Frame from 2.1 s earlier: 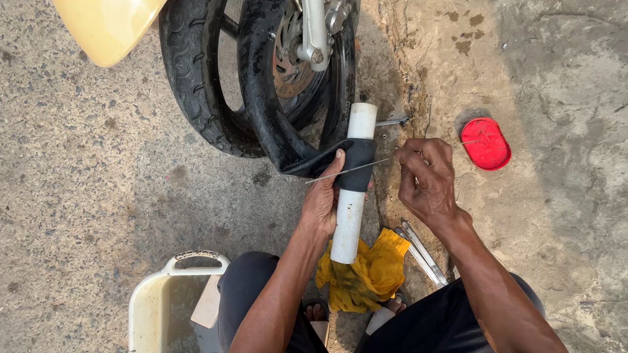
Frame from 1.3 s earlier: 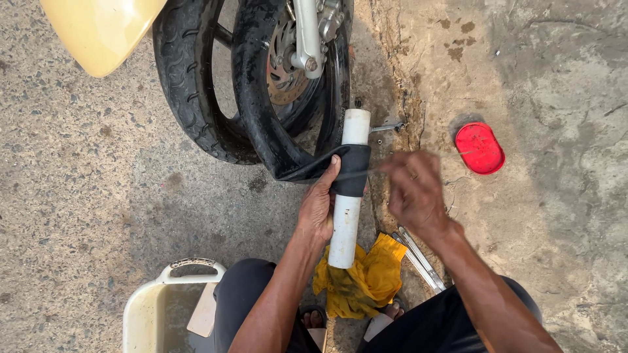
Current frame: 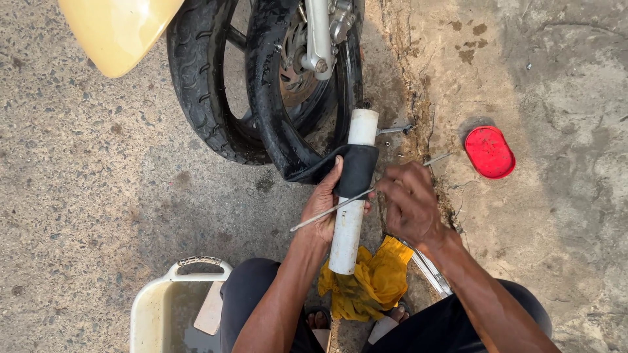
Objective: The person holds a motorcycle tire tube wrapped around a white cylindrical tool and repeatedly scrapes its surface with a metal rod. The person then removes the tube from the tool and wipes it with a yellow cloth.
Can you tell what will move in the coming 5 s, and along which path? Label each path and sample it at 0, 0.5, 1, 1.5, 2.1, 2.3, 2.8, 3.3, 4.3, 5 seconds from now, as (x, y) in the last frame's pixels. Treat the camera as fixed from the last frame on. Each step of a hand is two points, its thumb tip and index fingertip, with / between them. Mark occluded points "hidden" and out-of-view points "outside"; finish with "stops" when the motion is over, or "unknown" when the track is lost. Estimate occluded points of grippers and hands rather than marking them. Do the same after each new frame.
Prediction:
thin metal rod: (371, 191) (371, 190) (375, 185) (375, 182) (383, 176) (378, 183) (376, 183) (379, 179) (366, 190) (373, 187)
left hand: (335, 159)/(361, 168) (336, 158)/(362, 170) (340, 158)/(364, 167) (346, 163)/(355, 166) (347, 164)/(355, 169) (348, 166)/(357, 169) (344, 164)/(356, 167) (341, 164)/(354, 168) (332, 157)/(360, 169) (332, 158)/(360, 169)

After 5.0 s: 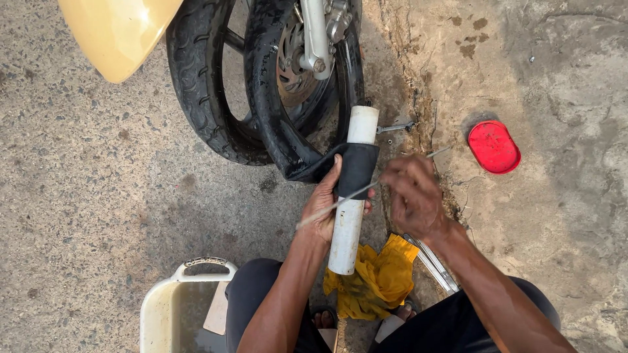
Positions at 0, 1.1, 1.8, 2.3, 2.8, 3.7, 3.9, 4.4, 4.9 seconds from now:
thin metal rod: (375, 184) (380, 180) (376, 185) (379, 183) (379, 180) (392, 168) stops
left hand: (334, 157)/(362, 167) (338, 156)/(368, 170) (341, 158)/(366, 168) (344, 160)/(363, 169) (347, 161)/(360, 166) (346, 160)/(364, 170) (344, 161)/(363, 171) (346, 160)/(363, 169) (349, 163)/(360, 169)

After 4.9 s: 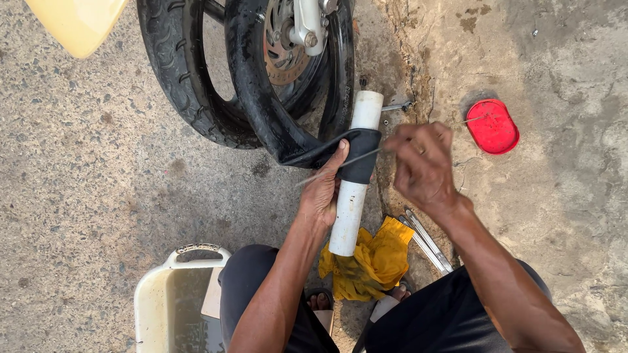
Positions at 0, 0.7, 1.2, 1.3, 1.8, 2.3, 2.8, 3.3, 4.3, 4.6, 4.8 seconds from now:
thin metal rod: (391, 147) (363, 166) (371, 163) (385, 150) (383, 152) (380, 152) (379, 155) (387, 145) (390, 142) (390, 144) (387, 147)
left hand: (344, 145)/(355, 151) (337, 142)/(357, 151) (331, 138)/(354, 149) (330, 139)/(354, 148) (331, 139)/(352, 148) (331, 140)/(351, 148) (326, 136)/(356, 151) (325, 138)/(354, 149) (338, 142)/(359, 154) stops

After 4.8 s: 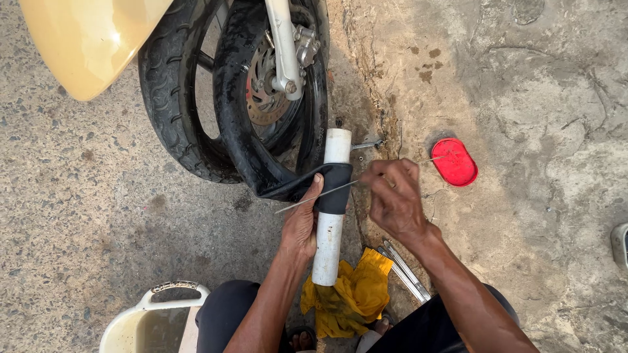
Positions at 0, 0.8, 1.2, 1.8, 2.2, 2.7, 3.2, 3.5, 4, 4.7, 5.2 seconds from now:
thin metal rod: (361, 180) (362, 182) (342, 200) (352, 190) (340, 203) (343, 199) (346, 196) (348, 193) (352, 188) (343, 201) (346, 199)
left hand: (318, 178)/(333, 184) (318, 177)/(332, 183) (310, 173)/(330, 180) (309, 172)/(338, 186) (305, 174)/(335, 185) (307, 173)/(337, 183) (311, 174)/(339, 184) (313, 173)/(339, 185) (319, 178)/(331, 183) stops
right hand: (371, 182)/(355, 185) (372, 185)/(353, 186) (367, 198)/(349, 193) (368, 190)/(351, 190) (368, 193)/(349, 196) (368, 187)/(351, 191) (370, 187)/(352, 190) (366, 186)/(351, 187) (374, 188)/(352, 185) (363, 197)/(345, 196) (366, 202)/(348, 195)

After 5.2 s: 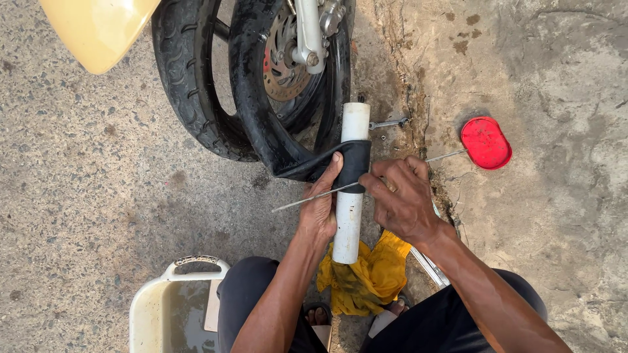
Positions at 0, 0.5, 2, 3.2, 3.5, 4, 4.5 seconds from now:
thin metal rod: (368, 180) (366, 177) (364, 181) (384, 160) (370, 172) (373, 169) (381, 160)
left hand: (336, 158)/(346, 159) (336, 156)/(349, 159) (327, 153)/(357, 164) (332, 152)/(361, 166) (333, 153)/(360, 164) (336, 156)/(353, 162) (337, 158)/(344, 161)
right hand: (388, 184)/(370, 176) (391, 173)/(370, 170) (391, 175)/(374, 172) (396, 157)/(381, 162) (400, 167)/(378, 165) stops

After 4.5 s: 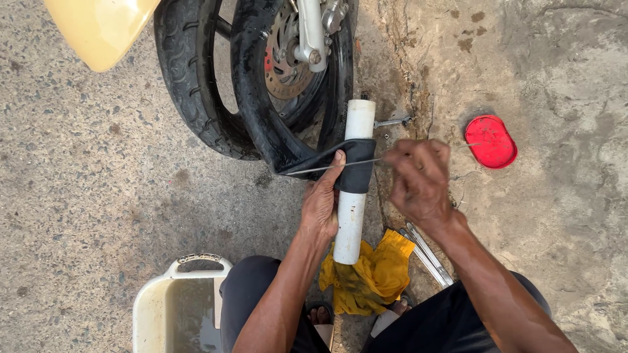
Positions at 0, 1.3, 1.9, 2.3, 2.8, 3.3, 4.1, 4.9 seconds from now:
thin metal rod: (384, 159) (385, 160) (361, 185) (387, 156) (378, 163) (376, 168) (389, 159) (382, 160)
left hand: (339, 156)/(347, 160) (329, 152)/(354, 161) (330, 151)/(357, 163) (332, 151)/(361, 165) (334, 151)/(364, 163) (337, 151)/(363, 166) (342, 159)/(352, 159) (337, 153)/(356, 161)
right hand: (399, 163)/(380, 161) (397, 164)/(379, 165) (392, 173)/(374, 173) (402, 164)/(384, 159) (394, 158)/(379, 166) stops

